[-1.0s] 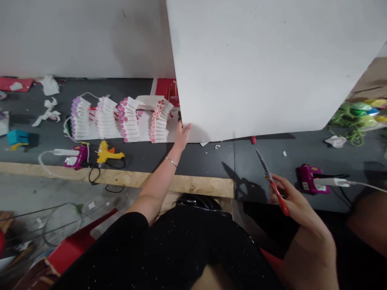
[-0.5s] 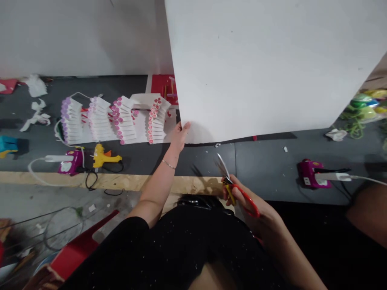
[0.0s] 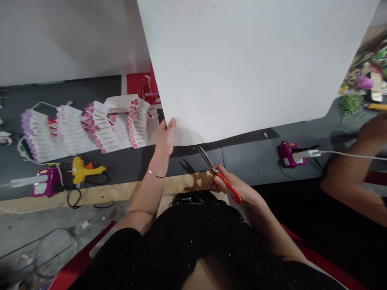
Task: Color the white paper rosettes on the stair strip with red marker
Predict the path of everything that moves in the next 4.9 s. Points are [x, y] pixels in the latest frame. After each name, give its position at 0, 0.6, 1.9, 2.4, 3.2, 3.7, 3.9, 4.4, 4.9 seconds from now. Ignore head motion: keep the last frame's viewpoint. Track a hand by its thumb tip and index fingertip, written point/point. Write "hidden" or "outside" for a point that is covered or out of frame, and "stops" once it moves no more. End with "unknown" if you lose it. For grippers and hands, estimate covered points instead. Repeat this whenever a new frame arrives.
large white foam board: [248, 60] [245, 52] outside outside [220, 35] [261, 43] [262, 51] [255, 58] [247, 61]
red and yellow scissors: [216, 173] [217, 177] [236, 139] [251, 136] hidden hidden hidden [217, 169] [215, 167]
left hand: [174, 118]/[174, 116] [175, 127]/[171, 123] [212, 126]/[201, 115] [89, 80]/[107, 80] [116, 101]/[115, 98] [178, 128]/[177, 128] [183, 135]/[181, 135] [182, 142]/[181, 142] [150, 131]/[134, 127]
right hand: [210, 179]/[210, 176] [215, 177]/[210, 179] [221, 138]/[230, 133] [238, 135]/[246, 129] unknown

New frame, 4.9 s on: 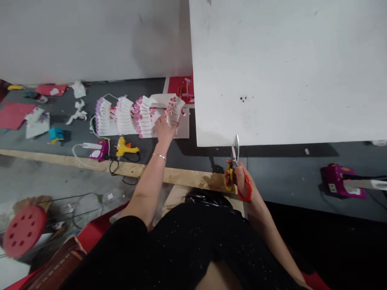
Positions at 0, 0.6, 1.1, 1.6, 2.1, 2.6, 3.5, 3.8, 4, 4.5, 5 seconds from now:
large white foam board: [290, 60] [290, 60] [290, 60] [290, 60] [290, 60] [290, 60] [304, 70] [302, 72] [300, 70] [299, 53] [299, 48]
red and yellow scissors: [236, 167] [236, 166] [235, 165] [235, 163] [234, 163] [239, 169] [254, 149] [249, 147] [246, 147] [249, 150] [248, 149]
paper staircase with red rosettes: [175, 115] [164, 110] [207, 109] [213, 116] [211, 110] [211, 108] [211, 109] [211, 108] [212, 109] [213, 119] [213, 119]
left hand: [180, 123]/[167, 118] [169, 117]/[156, 111] [204, 124]/[185, 114] [202, 121]/[192, 117] [199, 115]/[191, 111] [201, 113]/[190, 109] [203, 112]/[190, 109] [204, 111]/[191, 108] [205, 112]/[193, 109] [196, 113]/[195, 117] [196, 113]/[196, 116]
right hand: [235, 164]/[227, 164] [235, 163]/[226, 163] [234, 161]/[225, 162] [234, 159]/[224, 161] [232, 159]/[223, 160] [236, 170]/[227, 170] [231, 143]/[247, 142] [228, 140]/[243, 138] [227, 138]/[244, 138] [230, 144]/[246, 142] [228, 145]/[244, 141]

